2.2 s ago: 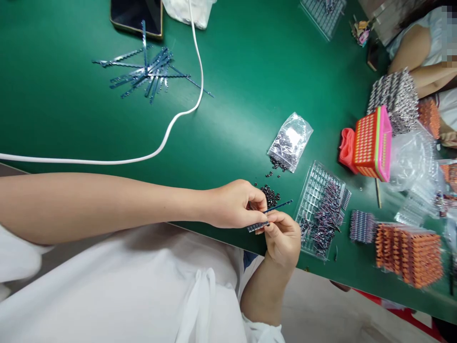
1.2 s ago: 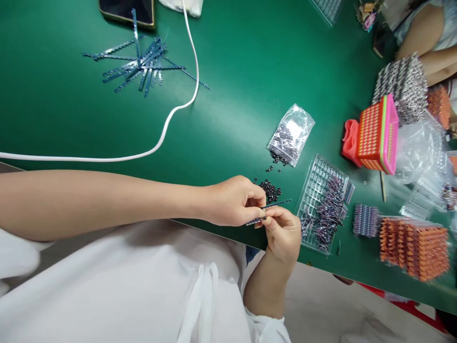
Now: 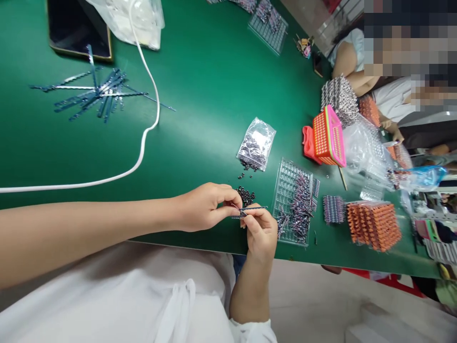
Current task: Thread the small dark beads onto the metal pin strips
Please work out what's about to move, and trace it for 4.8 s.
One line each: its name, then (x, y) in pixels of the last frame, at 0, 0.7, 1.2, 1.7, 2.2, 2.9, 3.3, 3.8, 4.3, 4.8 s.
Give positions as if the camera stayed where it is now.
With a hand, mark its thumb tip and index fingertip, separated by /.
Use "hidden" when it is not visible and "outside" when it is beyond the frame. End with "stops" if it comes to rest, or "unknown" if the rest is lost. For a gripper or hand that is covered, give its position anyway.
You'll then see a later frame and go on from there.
thin blue metal pin strips: (246, 210) (244, 191) (242, 188) (242, 187) (243, 187) (243, 189) (249, 206) stops
left hand: (238, 209)/(238, 216) (240, 196)/(237, 199) (240, 192)/(237, 194) (239, 191)/(236, 193) (238, 192)/(235, 194) (239, 194)/(236, 196) (244, 210)/(243, 210) stops
right hand: (248, 216)/(244, 214) (293, 218)/(293, 215) (242, 219)/(237, 213) (251, 213)/(248, 208) (247, 216)/(245, 210) (244, 211)/(241, 211) (252, 211)/(249, 213) (252, 210)/(254, 209) stops

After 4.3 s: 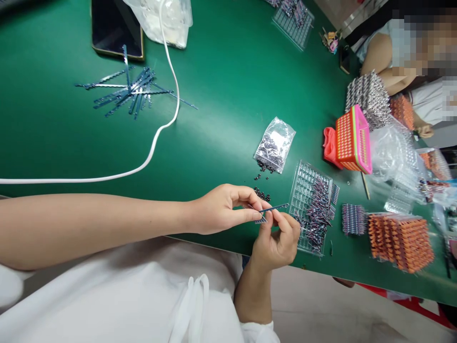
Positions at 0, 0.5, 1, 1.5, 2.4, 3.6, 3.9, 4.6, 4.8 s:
thin blue metal pin strips: (267, 212) (266, 213) (267, 202) (266, 202) (267, 204) (260, 203) (259, 204) (259, 210) (258, 211)
left hand: (262, 217)/(259, 217) (262, 217)/(260, 218) (261, 209)/(258, 209) (261, 209)/(259, 210) (261, 209)/(259, 210) (259, 215)/(254, 215) (259, 215)/(253, 217) (255, 219)/(250, 222) (254, 219)/(249, 225)
right hand: (268, 214)/(273, 211) (267, 213)/(270, 211) (268, 216)/(266, 215) (267, 216)/(265, 214) (266, 215)/(265, 215) (265, 217)/(261, 217) (265, 217)/(261, 217) (259, 222)/(257, 219) (257, 223)/(257, 221)

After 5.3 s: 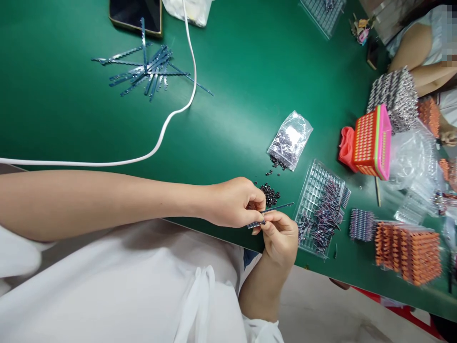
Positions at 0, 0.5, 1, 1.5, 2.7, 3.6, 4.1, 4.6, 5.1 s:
thin blue metal pin strips: (268, 212) (269, 210) (276, 201) (276, 209) (271, 185) stops
left hand: (262, 218)/(255, 223) (263, 216)/(256, 220) (268, 210)/(265, 212) (267, 214)/(263, 216) (268, 193)/(263, 193) stops
right hand: (263, 222)/(264, 220) (265, 220)/(264, 218) (275, 213)/(273, 212) (289, 227)/(287, 224) (261, 210)/(258, 209) (262, 212)/(261, 215) (263, 213)/(258, 215) (260, 210)/(258, 214) (260, 210)/(257, 210)

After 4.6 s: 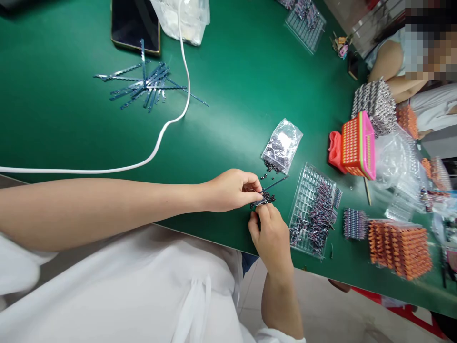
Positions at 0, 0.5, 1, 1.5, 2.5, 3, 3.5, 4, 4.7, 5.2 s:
thin blue metal pin strips: (266, 191) (266, 190) (266, 190) (266, 188) (273, 218) (273, 215) (272, 219) (270, 227) (272, 217) (272, 217)
left hand: (263, 198)/(258, 199) (264, 198)/(259, 199) (263, 197)/(259, 198) (264, 196)/(258, 197) (264, 220)/(265, 223) (266, 221)/(264, 221) (264, 223)/(263, 224) (260, 223)/(262, 228) (265, 224)/(263, 223) (265, 225)/(263, 223)
right hand: (256, 214)/(255, 218) (256, 213)/(253, 214) (262, 213)/(261, 215) (268, 213)/(266, 214) (275, 214)/(277, 212) stops

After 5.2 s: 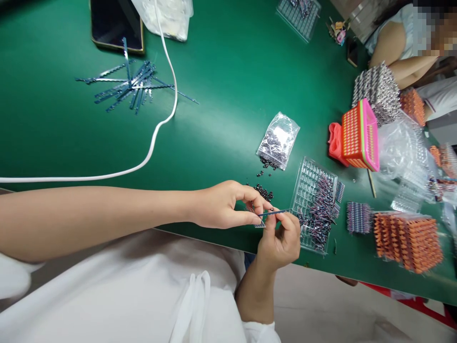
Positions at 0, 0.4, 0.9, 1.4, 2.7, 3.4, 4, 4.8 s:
thin blue metal pin strips: (268, 214) (268, 215) (269, 200) (270, 198) (268, 202) (264, 208) (263, 209) (261, 211)
left hand: (260, 223)/(259, 221) (260, 220)/(259, 220) (264, 211)/(262, 209) (264, 212)/(261, 209) (262, 212)/(258, 212) (259, 217)/(251, 220) (255, 217)/(248, 222) (254, 217)/(248, 224)
right hand: (271, 214)/(274, 212) (270, 213)/(272, 211) (270, 215)/(270, 211) (271, 217)/(270, 216) (267, 215)/(266, 215) (261, 221)/(263, 218) (258, 221)/(259, 219) (256, 223)/(258, 221)

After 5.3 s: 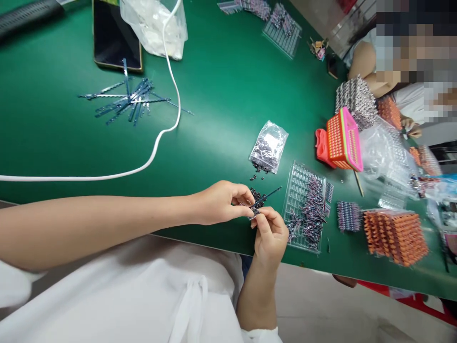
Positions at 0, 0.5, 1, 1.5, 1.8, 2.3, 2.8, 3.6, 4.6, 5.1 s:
thin blue metal pin strips: (261, 201) (260, 227) (255, 182) (247, 168) (247, 171) (248, 164) (248, 161) (248, 162) stops
left hand: (254, 213)/(252, 210) (250, 228)/(249, 232) (253, 190)/(246, 194) (248, 177)/(240, 181) (248, 180)/(240, 183) (247, 175)/(241, 178) stops
right hand: (258, 214)/(257, 213) (260, 228)/(255, 227) (307, 225)/(307, 222) (282, 211)/(280, 202) (260, 207)/(257, 197) (246, 204)/(243, 197) (246, 204)/(242, 196) (246, 204)/(242, 196) (242, 204)/(238, 197) (245, 198)/(243, 200)

